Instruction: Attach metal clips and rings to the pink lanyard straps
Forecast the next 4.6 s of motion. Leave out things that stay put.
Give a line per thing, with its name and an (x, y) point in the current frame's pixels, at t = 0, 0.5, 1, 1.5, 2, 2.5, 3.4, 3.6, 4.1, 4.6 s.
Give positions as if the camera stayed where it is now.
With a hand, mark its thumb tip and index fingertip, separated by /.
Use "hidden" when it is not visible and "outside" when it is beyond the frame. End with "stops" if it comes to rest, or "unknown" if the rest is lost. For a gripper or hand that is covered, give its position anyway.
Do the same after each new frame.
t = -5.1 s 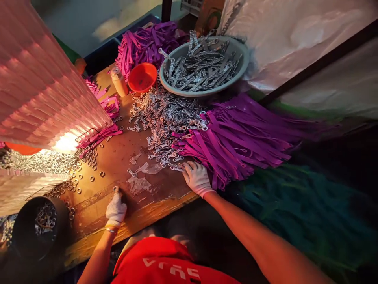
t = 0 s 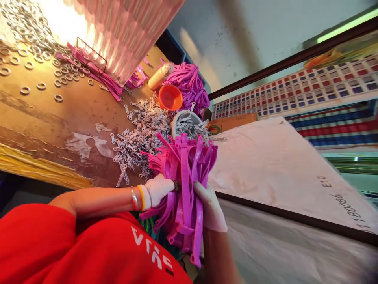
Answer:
large bunch of pink lanyard straps: (183, 185) (77, 123) (79, 118) stops
small bunch of pink lanyard straps: hidden (168, 181) (168, 181) (168, 181) (168, 181) (168, 180) (196, 182) (150, 140) (91, 125) (93, 125)
right hand: (191, 181)/(188, 171) (76, 147)/(89, 126) (74, 163)/(80, 146) (114, 194)/(113, 189) (162, 203)/(164, 197) (169, 178)/(185, 175) (197, 181)/(197, 182) (145, 146)/(146, 141) (77, 150)/(81, 133) (74, 149)/(81, 133)

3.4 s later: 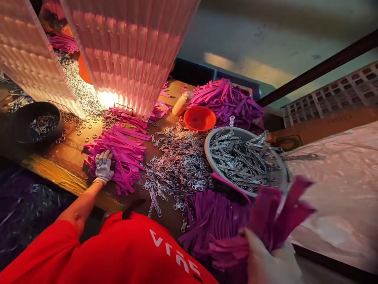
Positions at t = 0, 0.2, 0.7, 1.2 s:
small bunch of pink lanyard straps: (263, 229) (176, 167) (128, 155) (129, 155)
right hand: (248, 225)/(251, 227) (161, 175)/(164, 170) (115, 178)/(118, 164) (114, 176)/(118, 164)

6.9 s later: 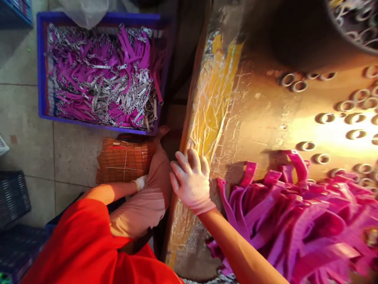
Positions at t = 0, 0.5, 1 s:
stool with bamboo mat seat: (125, 162) (117, 166) (108, 165)

